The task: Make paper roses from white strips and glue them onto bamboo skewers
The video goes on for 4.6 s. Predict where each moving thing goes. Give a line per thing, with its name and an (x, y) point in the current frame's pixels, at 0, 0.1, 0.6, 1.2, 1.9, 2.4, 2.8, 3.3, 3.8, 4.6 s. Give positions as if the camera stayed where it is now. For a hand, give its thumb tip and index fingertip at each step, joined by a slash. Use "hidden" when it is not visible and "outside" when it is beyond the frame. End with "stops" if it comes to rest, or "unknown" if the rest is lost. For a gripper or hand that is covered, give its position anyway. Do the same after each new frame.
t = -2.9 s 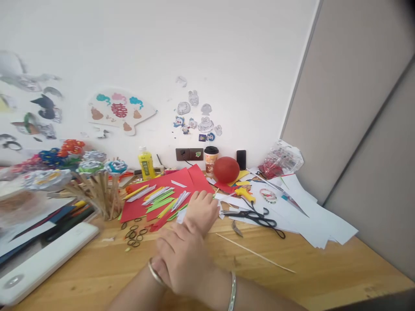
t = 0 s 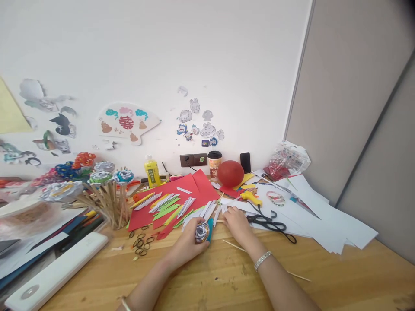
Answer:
short bamboo stick: (222, 221) (222, 221) (224, 225) (225, 230) (208, 225) (205, 223) (205, 223) (205, 222) (207, 219) (209, 220)
left hand: (205, 242)/(206, 222) (205, 239)/(206, 222) (202, 224)/(204, 222) (203, 223)/(205, 223) (206, 226)/(206, 219) (207, 226)/(209, 220) (207, 226)/(207, 220) (206, 225)/(207, 219) (206, 237)/(207, 217) (204, 235)/(206, 217)
right hand: (222, 220)/(224, 217) (223, 218)/(224, 215) (226, 227)/(221, 227) (228, 231)/(226, 232) (207, 226)/(207, 229) (208, 225)/(207, 229) (208, 224)/(206, 227) (208, 224)/(206, 228) (210, 220)/(206, 224) (211, 222)/(207, 222)

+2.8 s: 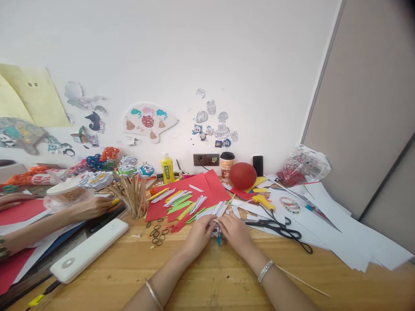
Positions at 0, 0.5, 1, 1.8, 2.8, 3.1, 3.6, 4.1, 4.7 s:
left hand: (219, 223)/(219, 218) (218, 223)/(219, 217) (217, 234)/(219, 215) stops

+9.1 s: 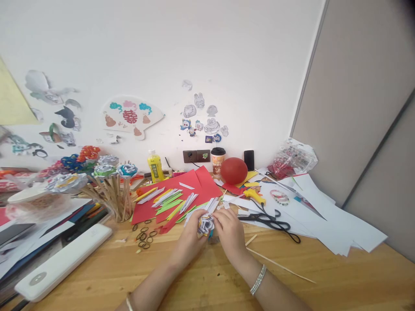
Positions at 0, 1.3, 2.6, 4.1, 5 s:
left hand: (205, 230)/(207, 213) (208, 235)/(213, 219) (205, 240)/(213, 221) (204, 240)/(212, 219) (208, 241)/(211, 215)

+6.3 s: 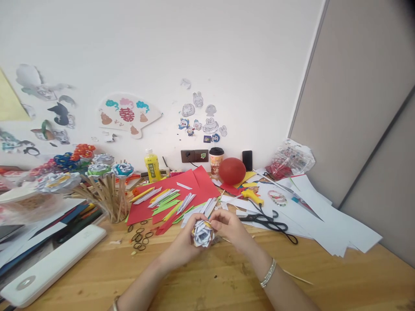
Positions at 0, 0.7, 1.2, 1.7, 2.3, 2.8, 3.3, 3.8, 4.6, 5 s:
white paper rose: (202, 233) (203, 229) (203, 229) (204, 229) (205, 232) (204, 232) (204, 232) (204, 233) (204, 228) (201, 224)
left hand: (211, 243)/(207, 223) (205, 237)/(206, 218) (202, 238)/(206, 218) (202, 239)/(207, 219) (206, 240)/(210, 220) (207, 242)/(208, 223) (209, 242)/(209, 221) (210, 242)/(210, 222) (207, 237)/(207, 217) (205, 234)/(202, 213)
right hand: (209, 221)/(209, 223) (213, 217)/(211, 222) (213, 216)/(210, 222) (213, 217)/(209, 222) (211, 218)/(210, 224) (212, 220)/(210, 224) (213, 220)/(210, 224) (212, 220)/(210, 223) (219, 212)/(214, 217) (212, 219)/(210, 221)

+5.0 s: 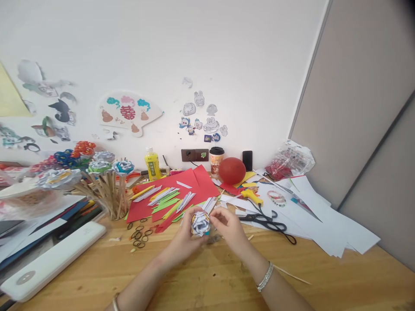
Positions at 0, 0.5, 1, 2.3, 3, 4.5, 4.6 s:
white paper rose: (200, 223) (204, 231) stops
left hand: (204, 233)/(201, 212) (211, 240)/(212, 219) (213, 239)/(211, 223) (208, 235)/(208, 219) stops

